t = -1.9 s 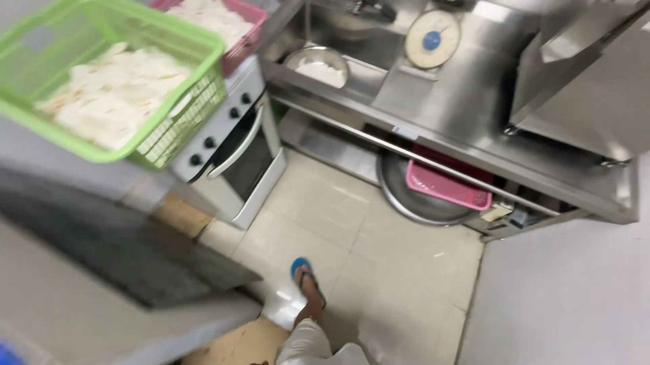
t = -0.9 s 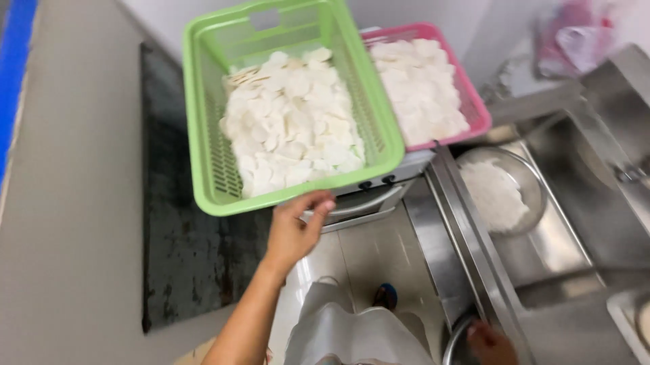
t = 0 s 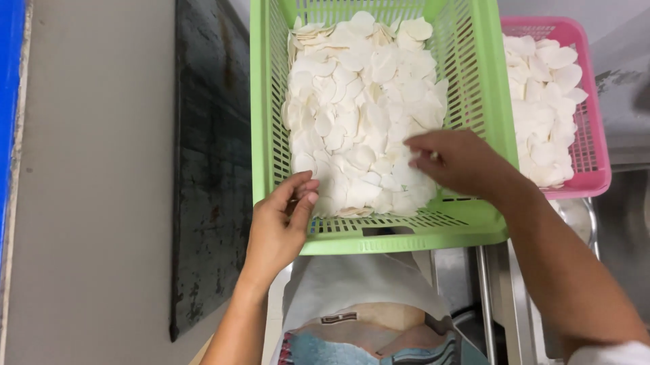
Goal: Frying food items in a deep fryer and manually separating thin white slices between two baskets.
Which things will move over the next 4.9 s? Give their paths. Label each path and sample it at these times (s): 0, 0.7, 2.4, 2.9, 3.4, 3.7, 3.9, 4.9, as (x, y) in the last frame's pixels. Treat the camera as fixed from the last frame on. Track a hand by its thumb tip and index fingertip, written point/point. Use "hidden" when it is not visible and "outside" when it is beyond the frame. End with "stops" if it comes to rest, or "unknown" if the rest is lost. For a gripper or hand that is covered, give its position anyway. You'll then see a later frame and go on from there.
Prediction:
first bunch of thin white slices: hidden hidden hidden hidden hidden hidden (339, 179) (411, 128)
left hand: (313, 198)/(312, 175) (352, 180)/(343, 158) (368, 126)/(361, 134) (336, 196)/(350, 152) (331, 202)/(348, 159) (324, 201)/(337, 196) (326, 185)/(342, 187) (416, 137)/(400, 109)
right hand: (419, 157)/(411, 143) (400, 120)/(399, 121) (623, 226)/(625, 208) (606, 151)/(597, 144) (566, 156)/(570, 136) (573, 167)/(578, 148) (573, 168)/(577, 149) (452, 112)/(441, 110)

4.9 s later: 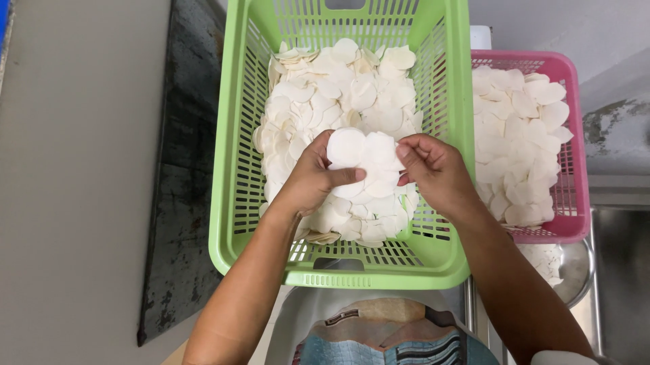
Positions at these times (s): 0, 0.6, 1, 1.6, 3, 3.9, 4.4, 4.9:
first bunch of thin white slices: (363, 162) (354, 164) (356, 163) (417, 159) (491, 151) (467, 135) (453, 145) (496, 165)
round white slice: hidden (554, 134) (584, 152) (580, 147) hidden hidden hidden hidden
large oval white slice: hidden hidden hidden hidden hidden (574, 139) (520, 109) (517, 114)
left hand: (365, 173)/(355, 142) (358, 168)/(344, 136) (355, 167)/(347, 135) (419, 166)/(402, 129) (503, 149)/(485, 128) (475, 136)/(456, 118) (461, 143)/(443, 127) (505, 173)/(495, 150)
right hand: (403, 150)/(396, 146) (549, 139)/(549, 163) (572, 166)/(581, 180) (583, 140)/(564, 166) (516, 153)/(522, 136) (569, 135)/(583, 122) (529, 115)/(532, 119) (521, 137)/(527, 124)

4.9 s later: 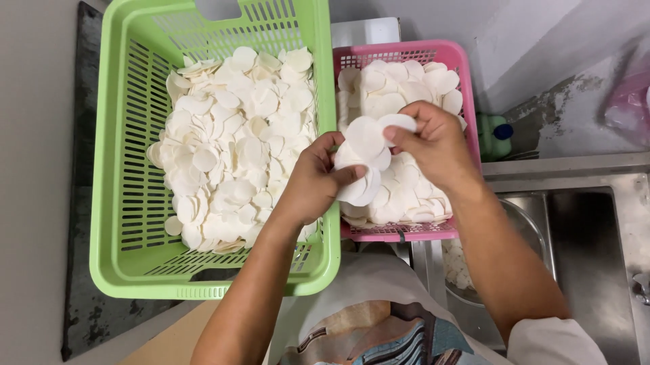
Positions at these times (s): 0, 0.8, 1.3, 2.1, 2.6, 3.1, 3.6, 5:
first bunch of thin white slices: (363, 162) (329, 162) (333, 165) (349, 166) (367, 151) (362, 151) (374, 152) (370, 145)
oval white slice: (397, 125) (452, 101) stops
left hand: (365, 170)/(358, 148) (333, 160)/(323, 143) (338, 164)/(328, 149) (356, 162)/(349, 145) (380, 148)/(366, 133) (366, 152)/(353, 135) (373, 152)/(364, 137) (368, 130)/(374, 133)
right hand: (386, 132)/(391, 119) (444, 111)/(451, 95) (409, 138)/(408, 132) (410, 152)/(413, 137) (372, 187)/(384, 150) (407, 151)/(426, 121) (417, 173)/(417, 152) (405, 167)/(407, 152)

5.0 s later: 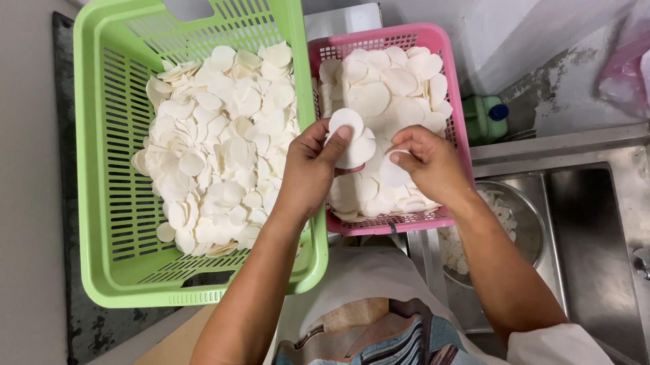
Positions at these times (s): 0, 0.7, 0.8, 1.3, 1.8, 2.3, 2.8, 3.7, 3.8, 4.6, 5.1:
first bunch of thin white slices: (350, 139) (378, 163) (373, 168) (378, 172) (365, 164) (370, 159) (415, 168) hidden hidden hidden hidden
oval white slice: hidden hidden hidden (400, 168) (424, 162) (432, 154) hidden hidden hidden hidden hidden
left hand: (347, 125)/(355, 126) (394, 179)/(390, 161) (381, 176)/(382, 161) (388, 186)/(382, 165) (369, 165)/(369, 157) (369, 158)/(370, 155) (398, 171)/(402, 157) (206, 173)/(205, 154) (193, 186)/(193, 165) (195, 192)/(200, 169) (227, 199)/(222, 187)
right hand: (393, 158)/(393, 142) (398, 156)/(400, 132) (405, 156)/(407, 135) (393, 170)/(397, 153) (431, 154)/(436, 150) (450, 142)/(458, 139) (431, 162)/(440, 156) (438, 174)/(436, 158) (428, 173)/(431, 155) (325, 151)/(333, 138) (349, 171)/(347, 158)

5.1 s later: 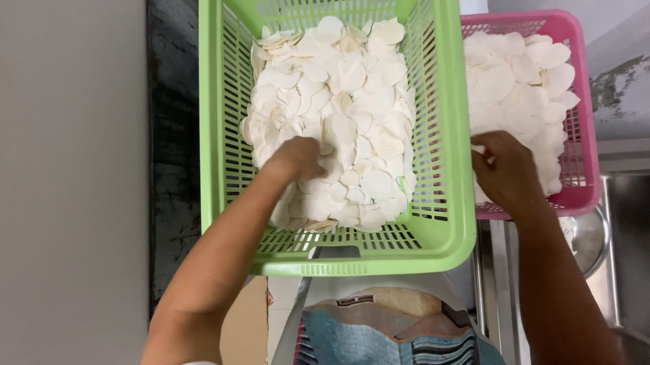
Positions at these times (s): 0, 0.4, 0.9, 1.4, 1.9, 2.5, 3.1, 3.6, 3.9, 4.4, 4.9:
second bunch of thin white slices: hidden (333, 171) (346, 144) (469, 127) (517, 122) (526, 120) (520, 121) (524, 129) (529, 123) (541, 143) (562, 151)
round white slice: hidden hidden hidden hidden hidden hidden hidden (554, 136) (542, 146) hidden hidden
left hand: (327, 177)/(317, 164) (334, 188)/(336, 168) (349, 146)/(350, 126) (476, 118)/(470, 111) (525, 116)/(512, 114) (548, 112)/(532, 107) (549, 122)/(535, 99) (550, 135)/(550, 121) (552, 117)/(549, 119) (562, 140)/(561, 149) (577, 153)/(579, 158)
right hand: (475, 154)/(471, 142) (513, 203)/(518, 194) (498, 189)/(501, 171) (499, 150)/(509, 143) (520, 147)/(528, 116) (520, 167)/(529, 156) (562, 130)/(560, 127) (569, 125)/(561, 133) (549, 140)/(548, 157) (569, 127)/(569, 115) (594, 166)/(586, 150)

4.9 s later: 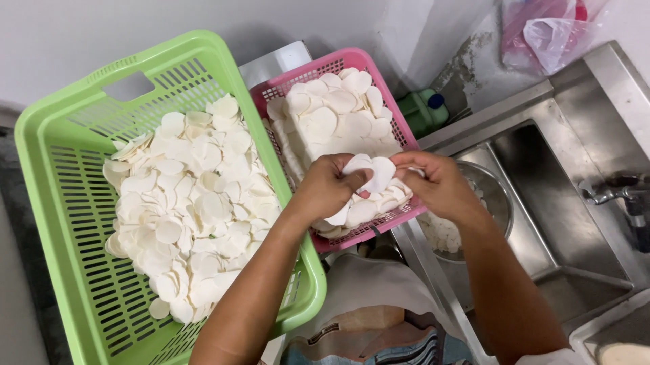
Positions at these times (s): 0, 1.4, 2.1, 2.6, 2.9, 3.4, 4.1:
second bunch of thin white slices: (366, 176) (350, 178) (344, 166) (326, 193) (354, 182) (362, 177) (360, 178)
left hand: (367, 179)/(375, 180) (369, 166)/(360, 176) (345, 160)/(346, 172) (346, 173)/(345, 158) (366, 185)/(374, 179) (359, 178)/(361, 173) (366, 181)/(372, 172)
right hand: (399, 177)/(390, 165) (371, 167)/(366, 159) (388, 162)/(392, 153) (384, 159)/(383, 156) (374, 174)/(370, 166) (376, 173)/(378, 154) (379, 175)/(374, 170)

